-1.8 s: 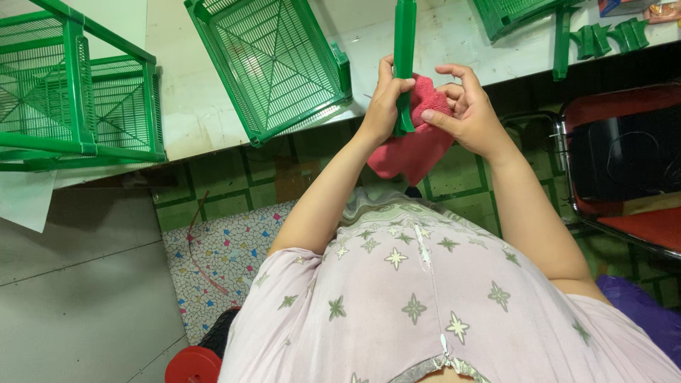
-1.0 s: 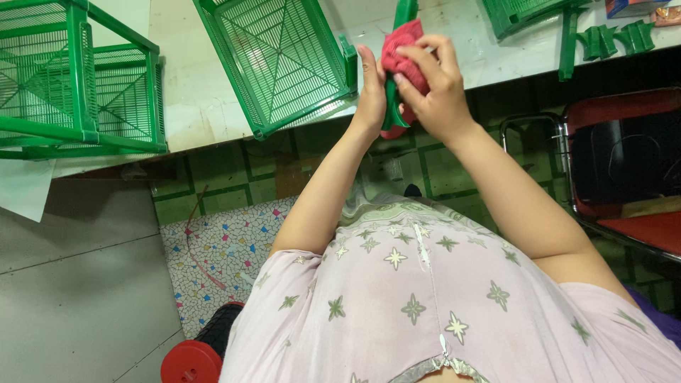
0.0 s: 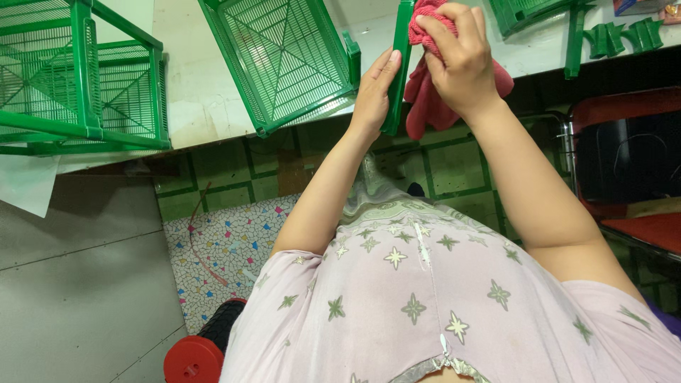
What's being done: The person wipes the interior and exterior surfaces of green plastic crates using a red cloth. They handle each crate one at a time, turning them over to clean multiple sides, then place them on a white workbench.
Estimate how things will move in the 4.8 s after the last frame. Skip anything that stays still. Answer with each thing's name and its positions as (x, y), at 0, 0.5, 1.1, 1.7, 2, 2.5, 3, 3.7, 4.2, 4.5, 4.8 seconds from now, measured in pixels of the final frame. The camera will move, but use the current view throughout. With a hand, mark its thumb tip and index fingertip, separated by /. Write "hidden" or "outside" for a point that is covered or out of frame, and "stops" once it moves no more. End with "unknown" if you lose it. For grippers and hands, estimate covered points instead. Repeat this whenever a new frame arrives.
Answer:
red cloth: (434, 80) (398, 103) (407, 142) (449, 54) (428, 62) (400, 147) stops
green plastic rack leg: (398, 66) (385, 58) (398, 70) (394, 68) (402, 65) (462, 51) (522, 44) (568, 26) (568, 26) (535, 37) (535, 37)
left hand: (395, 54)/(408, 40) (381, 44)/(396, 45) (392, 57)/(409, 59) (382, 62)/(402, 52) (391, 64)/(405, 57) (427, 82)/(439, 60) (450, 88)/(461, 57) (459, 95)/(470, 66) (448, 105)/(457, 77) (414, 123)/(423, 98) (384, 145)/(393, 123)
right hand: (433, 48)/(425, 22) (413, 99)/(409, 84) (408, 118)/(418, 99) (467, 23)/(475, 11) (439, 49)/(447, 37) (475, 61)/(474, 38) (517, 85)/(525, 74) (521, 82)/(536, 78) (518, 82)/(538, 77) (491, 106)/(518, 100) (460, 137)/(481, 130)

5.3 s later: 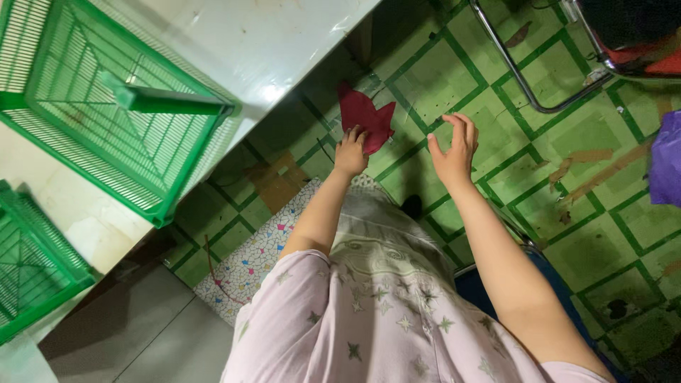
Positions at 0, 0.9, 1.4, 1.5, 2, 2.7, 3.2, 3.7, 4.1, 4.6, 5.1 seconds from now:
red cloth: (364, 117) (361, 117) (383, 111) (388, 107) (425, 151) (326, 203) (320, 56) (330, 4) outside outside outside
green plastic rack leg: (165, 101) (165, 101) (165, 101) (165, 101) (165, 101) (165, 101) (165, 101) (165, 101) (296, 2) (292, 27) (263, 59)
green plastic crate tray: (106, 112) (106, 112) (106, 112) (106, 112) (106, 112) (106, 112) (106, 112) (106, 112) (106, 112) (180, 55) (165, 74)
left hand: (365, 156)/(367, 131) (362, 154)/(356, 139) (379, 146)/(375, 142) (383, 143)/(379, 131) (429, 165)/(433, 145) (322, 193)/(278, 150) (240, 152)/(206, 139) (287, 72)/(268, 50) (323, 15)/outside (317, 30)/(311, 23) (288, 88)/(292, 100)
right hand: (431, 137)/(445, 118) (431, 144)/(437, 129) (422, 141)/(428, 124) (422, 143)/(429, 125) (431, 159)/(446, 112) (430, 27)/outside outside outside outside outside outside

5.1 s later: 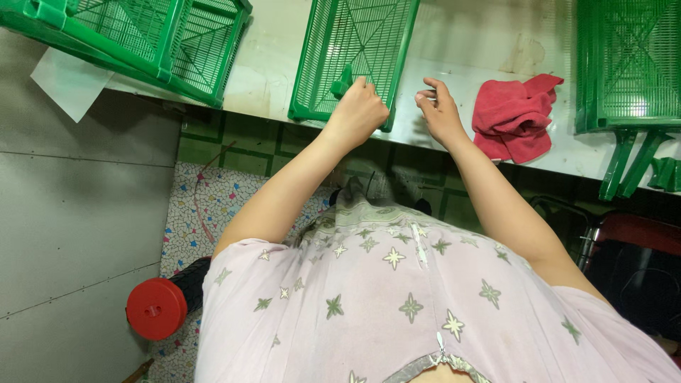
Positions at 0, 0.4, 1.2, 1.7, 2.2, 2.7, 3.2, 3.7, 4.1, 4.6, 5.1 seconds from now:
red cloth: (514, 118) (514, 118) (514, 118) (514, 118) (514, 118) (514, 118) (514, 118) (514, 118) (514, 118) (514, 118) (461, 98)
green plastic rack leg: (356, 96) (347, 88) (340, 101) (349, 119) (351, 103) (357, 125) (327, 109) (340, 86) (347, 82) (360, 96) (376, 96)
green plastic crate tray: (356, 48) (386, 46) (413, 43) (418, 57) (414, 65) (420, 65) (419, 66) (399, 52) (383, 50) (381, 47) (369, 51)
left hand: (369, 113)/(365, 119) (365, 106)/(365, 94) (372, 127)/(370, 98) (399, 128)/(370, 119) (398, 130)/(374, 110) (406, 128)/(377, 120) (377, 104)/(351, 100) (360, 95)/(342, 81) (363, 95)/(357, 84) (366, 89)/(371, 86) (379, 82)/(385, 84)
right hand: (419, 98)/(425, 81) (419, 81)/(425, 67) (409, 64)/(431, 36) (415, 63)/(424, 35) (414, 71)/(422, 42) (429, 63)/(440, 35) (431, 77)/(467, 30) (435, 85)/(462, 53) (427, 103)/(447, 75) (427, 111)/(446, 86) (467, 127)/(471, 118)

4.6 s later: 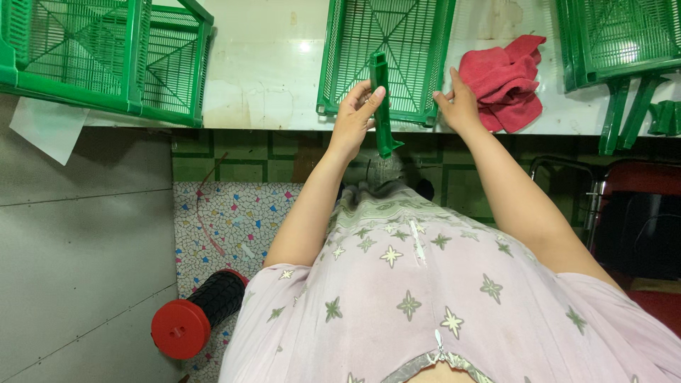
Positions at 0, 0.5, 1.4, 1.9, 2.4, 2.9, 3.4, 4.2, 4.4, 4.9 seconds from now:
red cloth: (503, 84) (482, 86) (466, 87) (442, 162) (489, 169) (535, 182) (536, 191) (545, 175) (533, 157) (498, 117)
green plastic rack leg: (382, 103) (399, 96) (460, 91) (468, 102) (517, 121) (528, 118) (539, 131) (603, 137) stops
green plastic crate tray: (385, 43) (374, 49) (374, 49) (374, 49) (374, 49) (374, 49) (374, 49) (374, 49) (374, 49) (405, 60)
left hand: (380, 91)/(384, 86) (391, 80)/(395, 80) (445, 72)/(447, 80) (464, 81)/(447, 80) (473, 94)/(469, 104) (464, 125)/(466, 128) (486, 143)/(476, 140) (466, 121)/(470, 97) (437, 121)/(436, 89) (425, 129)/(427, 97)
right hand: (437, 95)/(452, 64) (481, 103)/(485, 93) (456, 105)/(460, 89) (457, 141)/(461, 126) (531, 148)/(523, 149) (596, 189)/(573, 192) (590, 200)/(572, 201) (596, 164)/(584, 162) (592, 136)/(589, 130) (519, 112)/(544, 91)

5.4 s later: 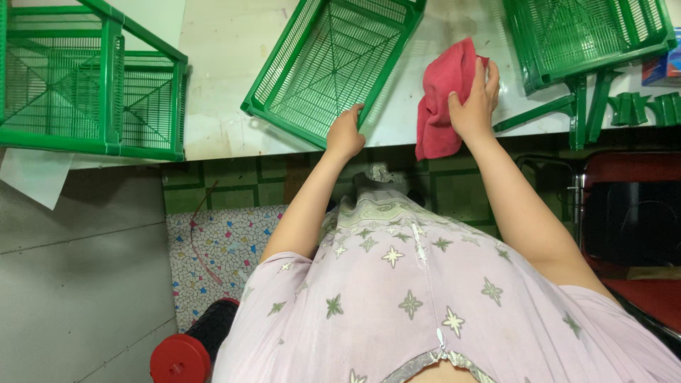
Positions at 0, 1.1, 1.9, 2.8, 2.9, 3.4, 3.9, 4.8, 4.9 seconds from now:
red cloth: (444, 96) (421, 78) stops
green plastic rack leg: hidden outside (446, 74) (437, 113) (439, 112) (427, 119) (426, 108) (426, 101) (426, 101)
green plastic crate tray: (332, 64) (298, 87) (285, 42) (331, 47) (326, 44) (337, 32) (338, 32) (339, 40) (338, 40)
left hand: (355, 135)/(361, 106) (241, 124)/(261, 102) (323, 47)/(291, 19) (359, 42)/(330, 1) (372, 74)/(342, 15) (371, 118)/(368, 107) stops
right hand: (452, 96)/(480, 60) (354, 77)/(347, 67) (329, 74)/(333, 57) (375, 143)/(397, 123) (378, 139)/(401, 120) (370, 131)/(395, 116) (373, 130)/(400, 112) stops

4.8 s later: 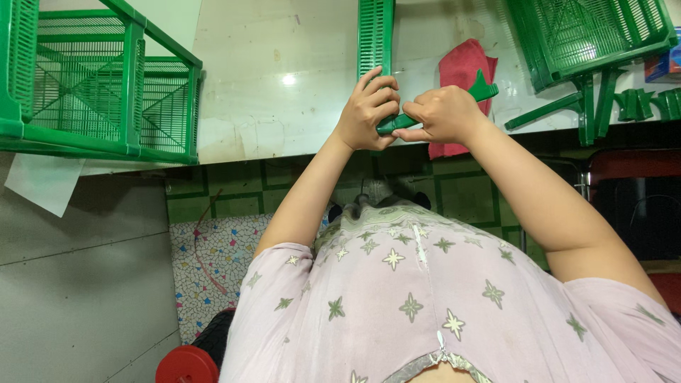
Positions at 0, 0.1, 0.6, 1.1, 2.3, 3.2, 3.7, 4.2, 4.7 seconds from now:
red cloth: (465, 85) (465, 85) (465, 85) (465, 85) (465, 85) (465, 85) (465, 85) (443, 92) (449, 90)
green plastic rack leg: (441, 109) (440, 108) (449, 139) (474, 107) (452, 83) (425, 86) (392, 93) (382, 93) (378, 92)
green plastic crate tray: (375, 51) (373, 51) (376, 48) (381, 47) (351, 49) (336, 55) stops
left hand: (397, 129)/(391, 115) (398, 128)/(391, 114) (396, 128)/(395, 115) (386, 129)/(385, 120) (343, 135)/(329, 131) (400, 85)/(417, 81) (380, 83)/(400, 78) (370, 81)/(390, 75) (368, 80)/(389, 78)
right hand: (396, 133)/(424, 117) (397, 132)/(424, 114) (398, 140)/(428, 135) (423, 124)/(449, 111) (466, 88)/(479, 70) (432, 111)/(453, 101) (455, 95)/(471, 82) (444, 106)/(455, 106) (474, 65)/(483, 70)

